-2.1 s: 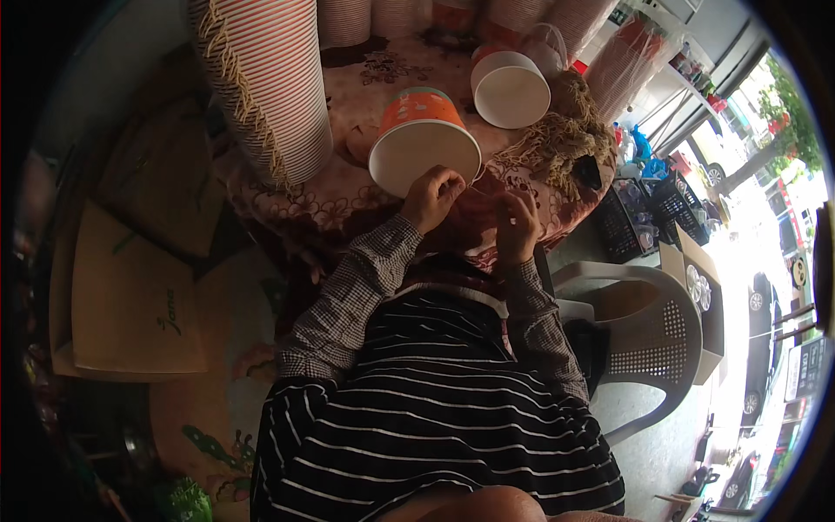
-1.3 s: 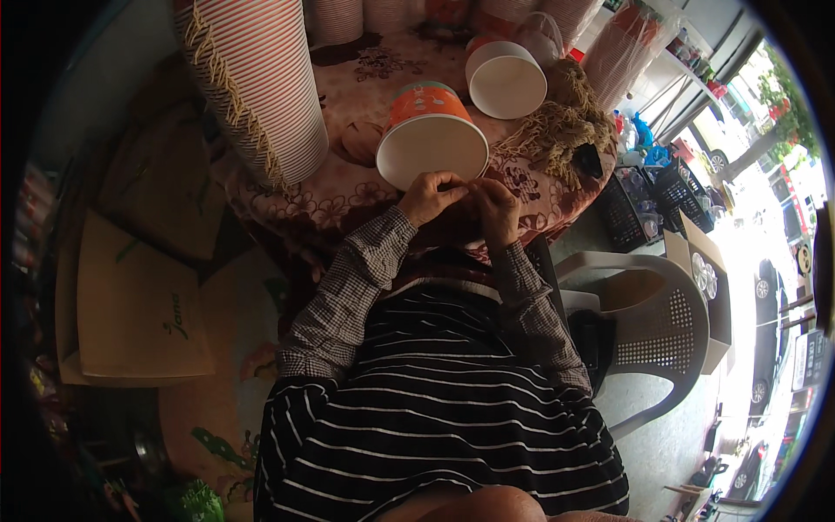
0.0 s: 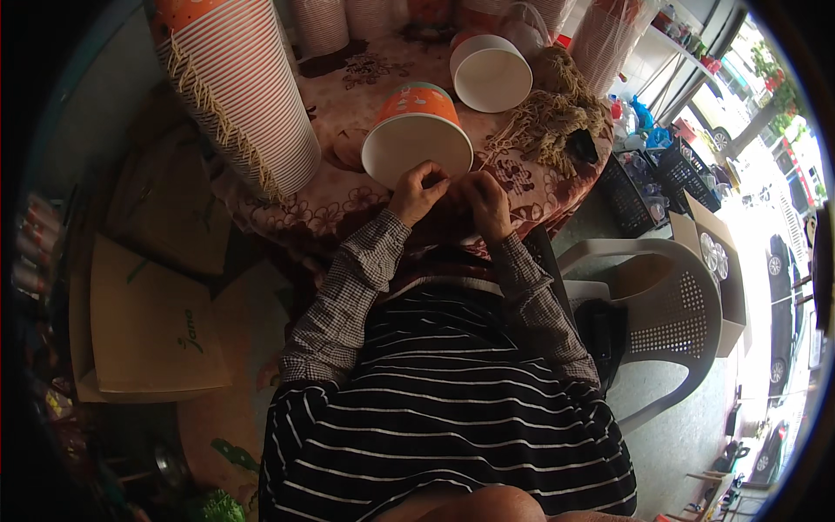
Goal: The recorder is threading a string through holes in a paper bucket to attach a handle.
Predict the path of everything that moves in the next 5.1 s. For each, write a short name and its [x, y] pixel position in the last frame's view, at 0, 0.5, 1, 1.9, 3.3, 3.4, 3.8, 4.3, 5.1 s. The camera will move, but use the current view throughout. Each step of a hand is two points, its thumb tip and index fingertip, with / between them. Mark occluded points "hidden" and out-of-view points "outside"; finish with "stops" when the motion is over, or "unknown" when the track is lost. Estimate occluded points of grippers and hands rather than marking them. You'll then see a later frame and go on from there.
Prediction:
orange Halloween paper bucket: [417, 137] [419, 137] [418, 137] [421, 137] [373, 133] [367, 134] [378, 132] stops
piece of jute string: [461, 179] [462, 180] [463, 178] [464, 179] [434, 158] [435, 162] [437, 168] [439, 160] [443, 164]
left hand: [449, 180]/[447, 176] [453, 184]/[452, 181] [451, 182]/[447, 178] [455, 181]/[456, 182] [419, 163]/[417, 161] [418, 166]/[416, 161] [431, 176]/[425, 172] [432, 171]/[434, 165] [433, 172]/[437, 162]
right hand: [467, 182]/[465, 183] [468, 181]/[467, 183] [464, 185]/[465, 182] [458, 191]/[462, 181] [444, 169]/[446, 161] stops

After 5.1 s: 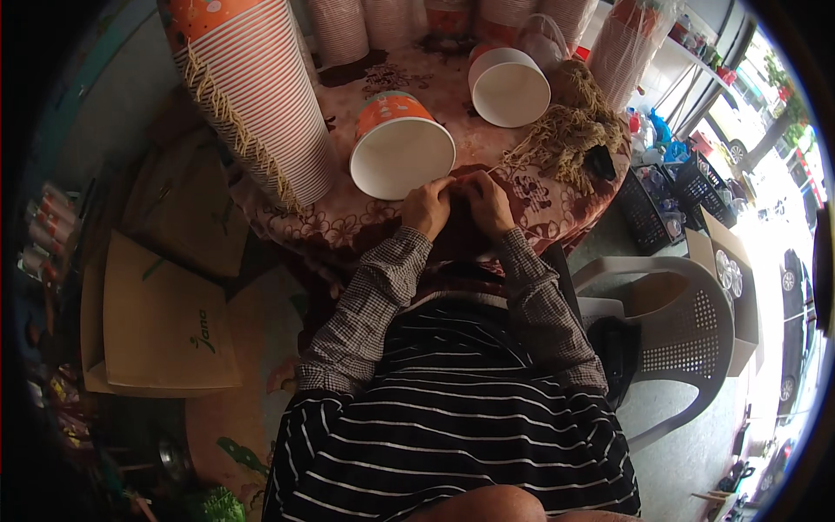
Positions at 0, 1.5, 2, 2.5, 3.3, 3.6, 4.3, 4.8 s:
orange Halloween paper bucket: [401, 146] [401, 146] [402, 144] [403, 142] [410, 172] [416, 179] [478, 202] [503, 200]
piece of jute string: [461, 179] [462, 189] [457, 192] [449, 196] [439, 253] [447, 269] [457, 280] [470, 287]
left hand: [450, 187]/[455, 177] [448, 188]/[444, 188] [451, 185]/[447, 186] [441, 180]/[438, 181] [434, 263]/[452, 262] [447, 295]/[462, 292] [456, 293]/[464, 299] [473, 306]/[478, 309]
right hand: [466, 183]/[467, 180] [560, 143]/[556, 135] [469, 190]/[466, 188] [468, 207]/[468, 199] [453, 281]/[455, 270] [465, 313]/[467, 304] [482, 307]/[478, 309] [487, 246]/[482, 244]

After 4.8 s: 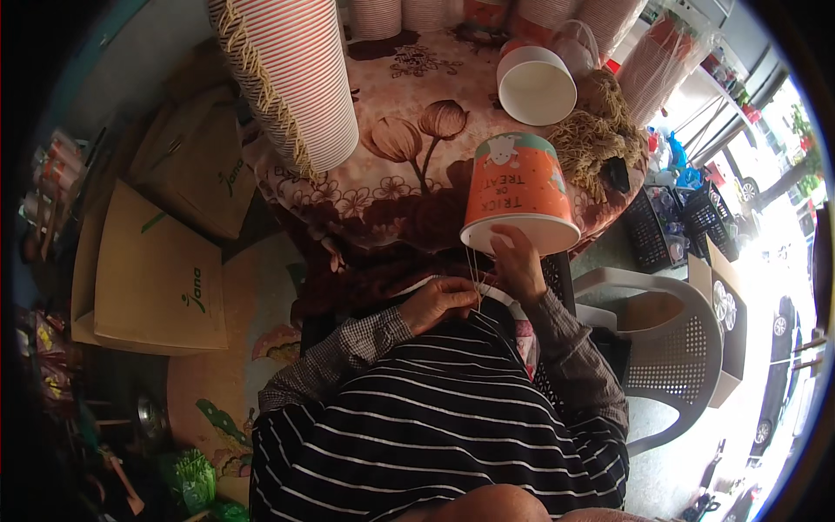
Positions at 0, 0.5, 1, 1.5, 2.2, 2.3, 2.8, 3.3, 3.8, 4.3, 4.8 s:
orange Halloween paper bucket: [519, 193] [396, 203] [358, 269] [359, 255] [449, 164] [455, 178] [447, 194] [447, 191] [423, 314] [419, 313] [441, 317]
piece of jute string: [475, 274] [442, 250] [456, 274] [471, 300] [462, 280] [462, 281] [471, 274] [482, 261] [472, 290] [449, 305] [472, 294]
left hand: [475, 294]/[479, 297] [441, 261]/[447, 267] [450, 267]/[454, 271] [417, 252]/[423, 250] [435, 200]/[424, 196] [456, 202]/[446, 195] [469, 230]/[461, 237] [462, 255]/[464, 241] [402, 264]/[406, 257] [430, 285]/[468, 271] [459, 301]/[471, 291]
right hand: [497, 237]/[492, 234] [460, 244]/[462, 239] [486, 315]/[482, 311] [526, 343]/[521, 343] [493, 343]/[488, 337] [493, 342]/[489, 335] [493, 306]/[501, 278] [485, 247]/[486, 241] [482, 280]/[479, 279] [463, 315]/[460, 305] [488, 296]/[481, 295]

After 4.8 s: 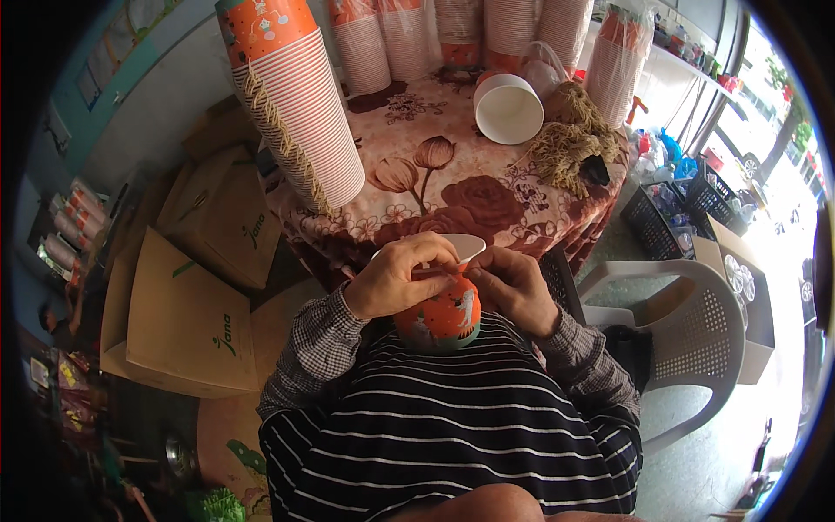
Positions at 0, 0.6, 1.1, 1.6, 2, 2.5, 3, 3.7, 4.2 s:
orange Halloween paper bucket: [436, 295] [438, 294] [439, 292] [449, 288] [458, 290] [443, 284] [452, 273] [452, 267] [445, 267]
piece of jute string: [459, 273] [452, 269] [455, 281] [454, 284] [464, 266] [470, 259] [476, 253] [468, 232] [452, 245]
left hand: [449, 281]/[457, 269] [445, 273]/[448, 263] [443, 276]/[443, 265] [446, 271]/[445, 261] [419, 277]/[422, 274] [391, 216]/[403, 204] [454, 254]/[457, 242] [458, 273]/[468, 242] [437, 259]/[438, 253]
right hand: [472, 271]/[468, 274] [467, 278]/[466, 285] [467, 291]/[469, 297] [484, 314]/[474, 304] [519, 264]/[517, 257] [513, 285]/[509, 274] [494, 251]/[495, 243] [469, 290]/[464, 274] [491, 246]/[493, 238]

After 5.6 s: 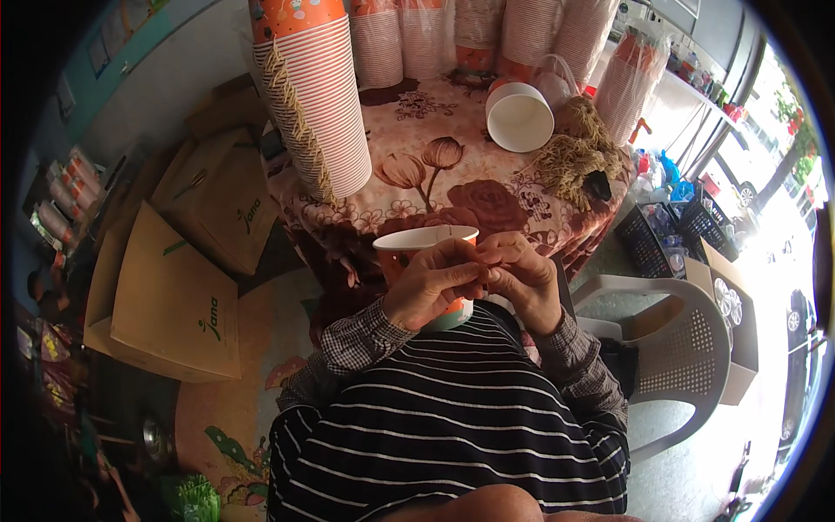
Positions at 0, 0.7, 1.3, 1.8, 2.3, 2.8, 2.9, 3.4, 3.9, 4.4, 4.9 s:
orange Halloween paper bucket: [428, 277] [429, 277] [428, 278] [432, 276] [438, 281] [441, 283] [442, 284] [443, 288] [447, 289] [446, 292] [446, 284]
piece of jute string: [478, 258] [472, 272] [478, 258] [449, 232] [420, 225] [426, 228] [427, 228] [430, 229] [477, 260] [463, 241] [474, 249]
left hand: [473, 263]/[479, 257] [471, 261]/[460, 268] [474, 265]/[469, 261] [423, 264]/[423, 229] [438, 258]/[445, 243] [445, 262]/[452, 248] [445, 262]/[452, 249] [452, 264]/[454, 257] [460, 265]/[455, 260] stops
right hand: [488, 275]/[484, 261] [480, 276]/[481, 270] [484, 274]/[489, 261] [552, 228]/[550, 226] [509, 247]/[509, 241] [472, 272]/[478, 264] [471, 273]/[478, 264] [469, 275]/[472, 266] [510, 237]/[508, 230] [462, 226]/[459, 219] [501, 255]/[502, 250]

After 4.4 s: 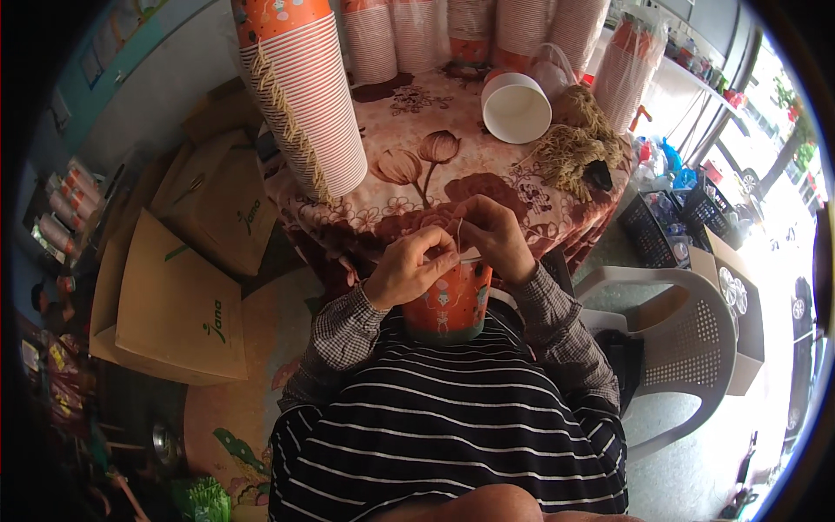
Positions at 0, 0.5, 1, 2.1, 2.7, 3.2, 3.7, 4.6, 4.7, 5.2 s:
orange Halloween paper bucket: [445, 290] [444, 282] [449, 278] [451, 277] [451, 277] [452, 276] [465, 280] stops
piece of jute string: [461, 238] [472, 246] [503, 273] [486, 278] [484, 280] [489, 271] [486, 247] [446, 230] [444, 227] hidden
left hand: [459, 256]/[455, 249] [462, 259]/[453, 252] [474, 265]/[484, 252] [481, 281]/[475, 277] [484, 273]/[472, 277] [484, 275]/[481, 261] [468, 244]/[470, 241] [477, 251]/[477, 243] [488, 245]/[485, 237] [497, 253]/[498, 243]
right hand: [460, 222]/[456, 215] [500, 251]/[501, 246] [523, 273]/[522, 267] [489, 288]/[493, 277] [491, 290]/[492, 283] [502, 277]/[504, 270] [514, 256]/[514, 254] [496, 269]/[501, 263] [496, 267]/[501, 261] [515, 257]/[514, 253]

